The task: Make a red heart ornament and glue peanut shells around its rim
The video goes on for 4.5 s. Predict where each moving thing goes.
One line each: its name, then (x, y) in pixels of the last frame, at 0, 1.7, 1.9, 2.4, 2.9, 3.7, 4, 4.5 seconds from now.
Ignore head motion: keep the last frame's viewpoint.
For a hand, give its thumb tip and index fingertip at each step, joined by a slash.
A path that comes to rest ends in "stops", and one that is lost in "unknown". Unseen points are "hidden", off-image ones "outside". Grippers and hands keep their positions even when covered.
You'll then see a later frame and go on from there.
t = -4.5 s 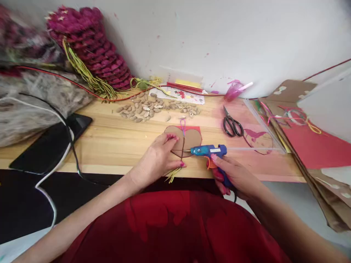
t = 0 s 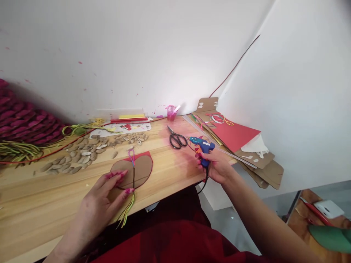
cardboard heart with loop and yellow tassel: (133, 172) (128, 177) (128, 176) (135, 171) (136, 170) (131, 172) (131, 172) (133, 172)
rounded red paper cutout: (144, 155) (144, 155) (144, 155) (144, 155) (144, 155) (144, 155) (119, 169) (121, 173)
long translucent glue stick: (236, 156) hidden hidden hidden (228, 161) (202, 175) stops
left hand: (130, 189)/(126, 174) (115, 182)/(116, 171) (124, 188)/(124, 170) (127, 186)/(125, 170) (119, 185)/(121, 174) (126, 183)/(118, 166) stops

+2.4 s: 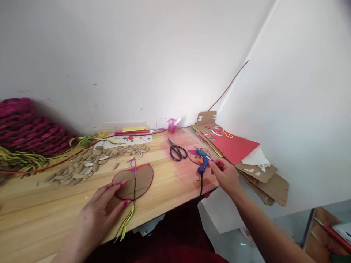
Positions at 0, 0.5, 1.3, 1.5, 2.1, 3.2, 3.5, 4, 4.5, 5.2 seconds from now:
cardboard heart with loop and yellow tassel: (134, 182) (135, 182) (137, 181) (137, 181) (141, 181) (142, 181) (142, 181) (141, 182) (135, 189) (132, 187)
rounded red paper cutout: (144, 166) (144, 166) (144, 166) (118, 181) (119, 186) (120, 187) (120, 187) (94, 168) (48, 169) (105, 194)
long translucent glue stick: hidden (228, 172) (213, 177) stops
left hand: (124, 199)/(123, 182) (116, 198)/(119, 186) (124, 196)/(117, 178) (125, 197)/(118, 178) (125, 198)/(118, 180) (107, 180)/(113, 176) (111, 178)/(115, 178) (63, 167)/(74, 163) (4, 166)/(3, 179) (90, 178)/(87, 179)
right hand: (209, 160)/(212, 168) (220, 156)/(222, 157) (147, 167)/(149, 162) (146, 164)/(149, 164) (145, 166)/(148, 165) (146, 190)/(147, 167) (146, 190)/(146, 166) (147, 188)/(146, 167) (144, 203)/(141, 172) (205, 160)/(208, 173)

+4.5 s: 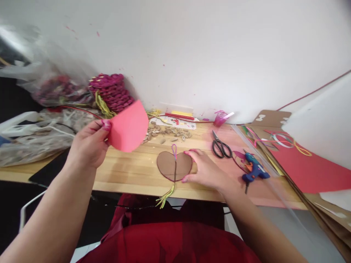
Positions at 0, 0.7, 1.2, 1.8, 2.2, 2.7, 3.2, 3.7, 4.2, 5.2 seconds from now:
rounded red paper cutout: (128, 128) (154, 160) (163, 167) (176, 163) stops
left hand: (112, 118)/(110, 126) (149, 144)/(146, 144) (158, 148)/(155, 150) (166, 148)/(165, 150) (166, 148)/(165, 149) (164, 147)/(164, 150) (164, 147)/(164, 150) (159, 149)/(163, 147) (161, 165)/(165, 144) (160, 164)/(165, 144)
right hand: (182, 181)/(183, 154) (261, 169)/(258, 185) (248, 167)/(260, 189) (192, 170)/(194, 161) (184, 169)/(188, 156) (189, 160)/(192, 154) (190, 157)/(191, 153) (189, 159)/(191, 153) (188, 160)/(191, 152) (184, 177)/(186, 154)

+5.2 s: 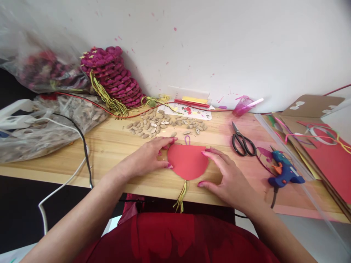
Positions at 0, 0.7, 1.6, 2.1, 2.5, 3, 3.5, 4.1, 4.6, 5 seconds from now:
left hand: (171, 163)/(177, 140) (172, 167)/(177, 141) (172, 164)/(178, 146) (173, 157)/(178, 147) (174, 152)/(176, 146) (175, 151)/(176, 143) (174, 151)/(176, 144) (172, 146)/(174, 145) (172, 143)/(173, 144) (172, 141)/(172, 145)
right hand: (199, 179)/(203, 152) (195, 176)/(196, 154) (193, 176)/(193, 154) (192, 176)/(191, 157) (191, 177)/(190, 158) stops

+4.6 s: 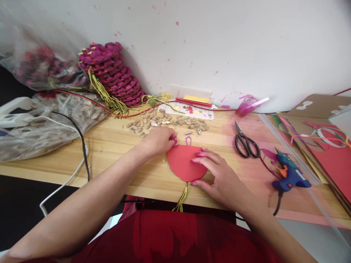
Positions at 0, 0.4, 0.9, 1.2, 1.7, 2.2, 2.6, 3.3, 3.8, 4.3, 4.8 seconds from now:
left hand: (173, 143)/(174, 145) (173, 142)/(173, 145) (172, 142)/(175, 144) (172, 141)/(175, 145) (174, 142)/(176, 144) (174, 141)/(175, 143) (175, 141)/(175, 144) (175, 160)/(180, 165) (183, 208)/(188, 203) (180, 209)/(192, 204) (184, 208)/(187, 206)

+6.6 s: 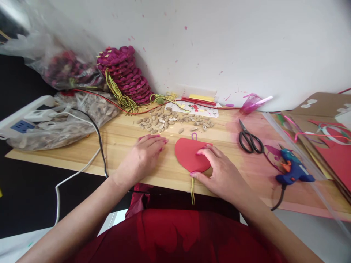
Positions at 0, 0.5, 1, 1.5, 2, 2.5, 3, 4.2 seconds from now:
left hand: (163, 150)/(171, 145) (181, 164)/(185, 154) (174, 150)/(183, 145) (175, 151)/(176, 137) (173, 152)/(178, 142) (174, 150)/(184, 146) (178, 151)/(185, 152) (187, 169)/(186, 156)
right hand: (194, 170)/(197, 155) (194, 171)/(197, 154) (194, 171)/(197, 155) (194, 170)/(197, 156) (194, 170)/(197, 154) (194, 172)/(199, 152) (197, 170)/(202, 151) (213, 157)/(212, 148)

